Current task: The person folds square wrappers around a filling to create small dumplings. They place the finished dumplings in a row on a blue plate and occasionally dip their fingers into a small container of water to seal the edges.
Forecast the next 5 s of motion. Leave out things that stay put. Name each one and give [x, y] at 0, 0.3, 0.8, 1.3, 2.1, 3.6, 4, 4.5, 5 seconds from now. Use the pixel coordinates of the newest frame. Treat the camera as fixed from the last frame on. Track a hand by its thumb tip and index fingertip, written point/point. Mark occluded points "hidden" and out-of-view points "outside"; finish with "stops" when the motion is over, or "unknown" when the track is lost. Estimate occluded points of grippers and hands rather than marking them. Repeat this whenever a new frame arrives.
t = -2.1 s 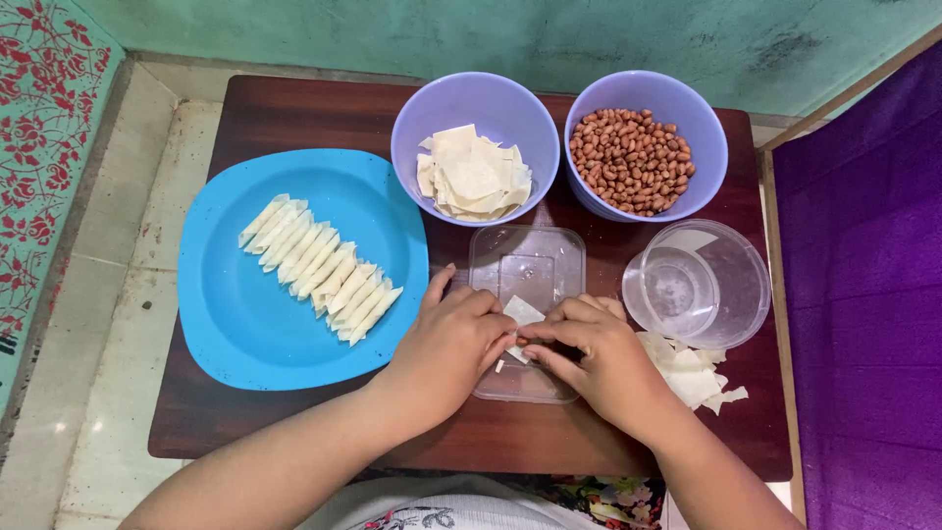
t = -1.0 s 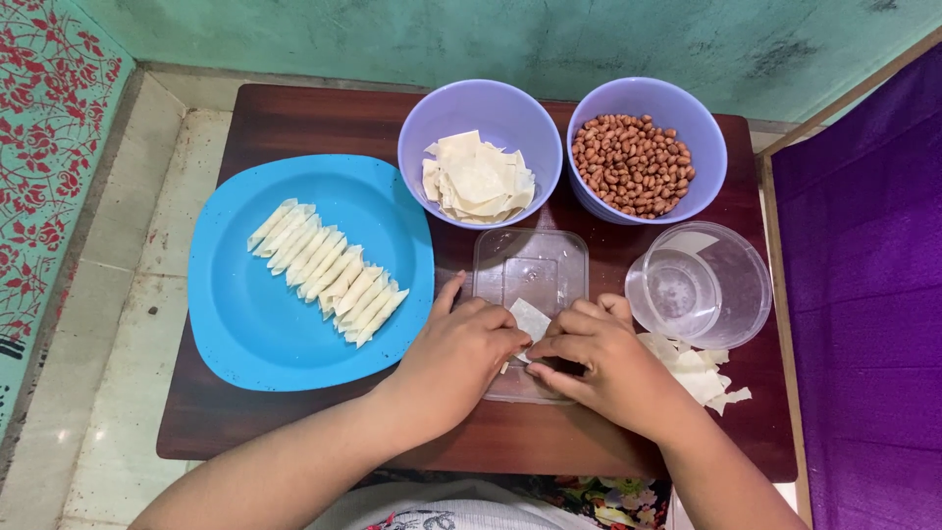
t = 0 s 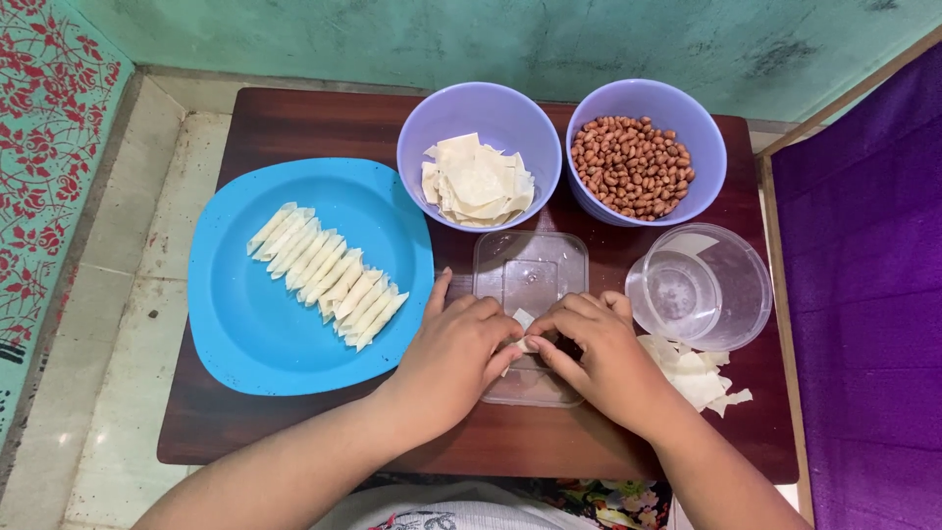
right hand: [533, 342]/[531, 337] [535, 340]/[531, 336] [534, 360]/[532, 346] [536, 362]/[537, 350] [535, 363]/[536, 351] [538, 356]/[535, 341] [689, 306]/[665, 286] [682, 291]/[692, 302] [575, 357]/[546, 330]

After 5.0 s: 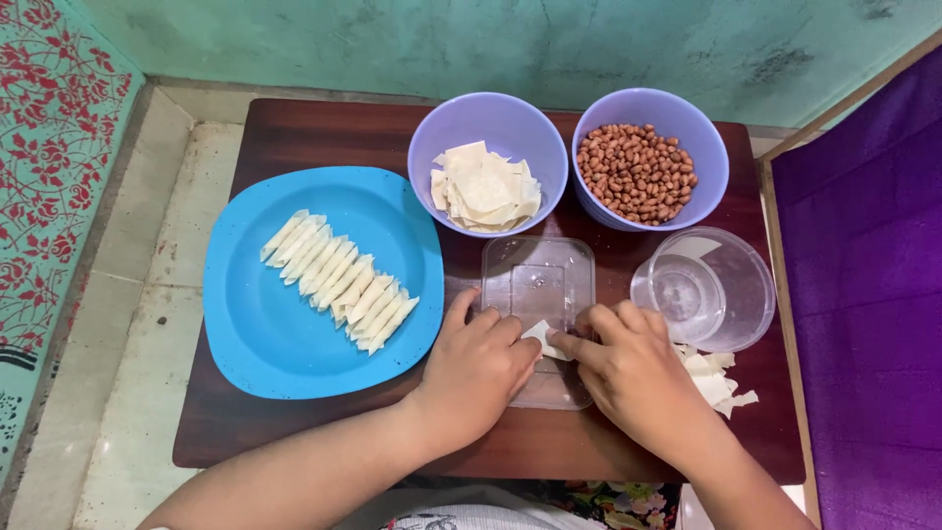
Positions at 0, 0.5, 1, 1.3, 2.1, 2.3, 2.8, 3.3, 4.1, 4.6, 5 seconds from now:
right hand: [581, 362]/[551, 335] [572, 356]/[540, 335] [569, 353]/[543, 330] [573, 355]/[554, 341] [691, 317]/[660, 289] [594, 355]/[570, 322] [569, 366]/[543, 335] [567, 362]/[552, 325] [550, 361]/[550, 335] stops

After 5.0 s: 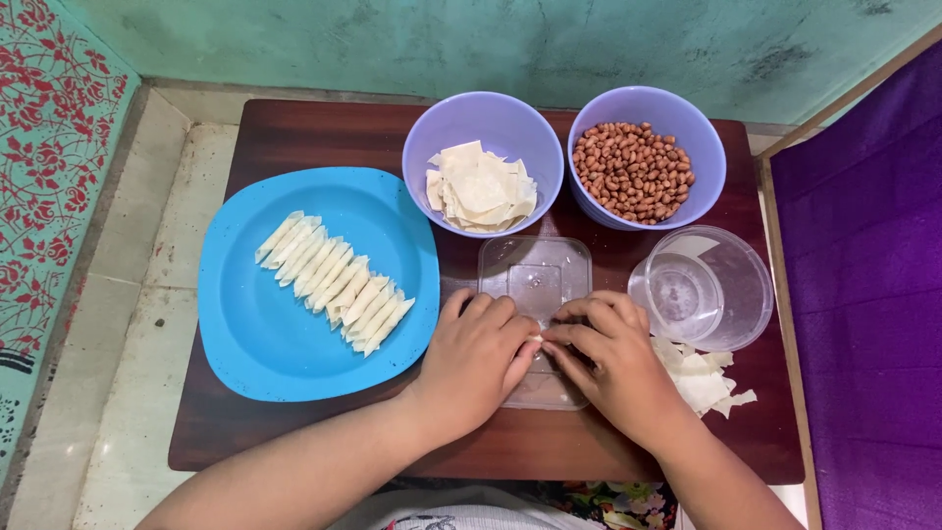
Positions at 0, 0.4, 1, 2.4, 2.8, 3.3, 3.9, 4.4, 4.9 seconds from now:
pale wrapper dumpling roll: [537, 337] [537, 336] [539, 337] [510, 319] [519, 323] stops
left hand: [534, 343]/[531, 330] [534, 337]/[529, 329] [536, 346]/[534, 328] [524, 324]/[529, 319] [536, 332]/[534, 324] stops
right hand: [550, 354]/[549, 335] [546, 353]/[549, 332] [547, 350]/[550, 330] [540, 331]/[536, 304] [534, 328]/[537, 316] stops

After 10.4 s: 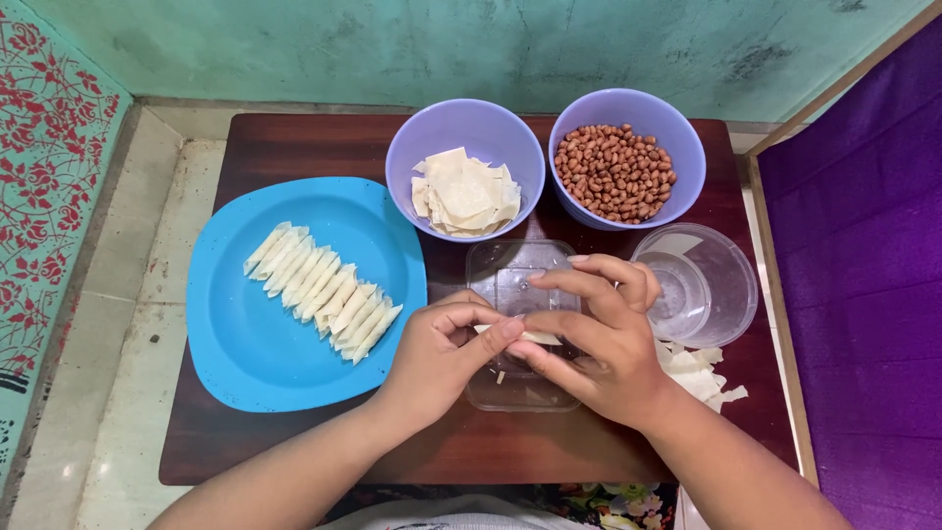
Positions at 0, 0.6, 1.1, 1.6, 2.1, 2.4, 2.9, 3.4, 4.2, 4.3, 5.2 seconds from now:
pale wrapper dumpling roll: [518, 334] [519, 332] [518, 329] [522, 326] [518, 327] [518, 327] [527, 314] [526, 330] [258, 267] [261, 260] [258, 256]
left hand: [516, 327]/[518, 334] [519, 326]/[518, 336] [516, 323]/[518, 331] [507, 311]/[515, 334] [516, 322]/[520, 333] [517, 321]/[518, 333] [518, 332]/[515, 301] [498, 346]/[498, 325] [243, 290]/[231, 272] [246, 285]/[234, 261] [261, 290]/[263, 285]
right hand: [515, 337]/[522, 326] [517, 335]/[522, 324] [516, 333]/[521, 318] [515, 331]/[519, 317] [516, 331]/[521, 317] [515, 332]/[518, 316] [529, 323]/[526, 308] [525, 349]/[518, 327] [258, 278]/[253, 262] [259, 266]/[257, 258] [278, 266]/[275, 266]

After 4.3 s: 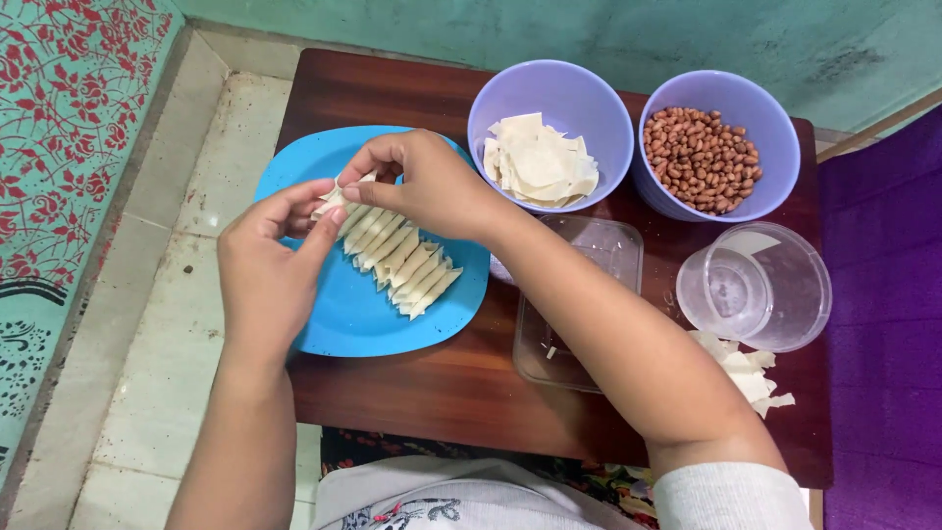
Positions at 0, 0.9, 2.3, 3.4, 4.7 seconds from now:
pale square wrapper: hidden hidden hidden [614, 282] [588, 323]
left hand: [339, 216]/[331, 190] [343, 225]/[344, 221] [503, 174]/[508, 165] [589, 284]/[602, 276] [580, 343]/[574, 326]
right hand: [354, 199]/[352, 190] [361, 204]/[357, 203] [554, 172]/[547, 152] [634, 294]/[627, 283] [605, 356]/[599, 332]

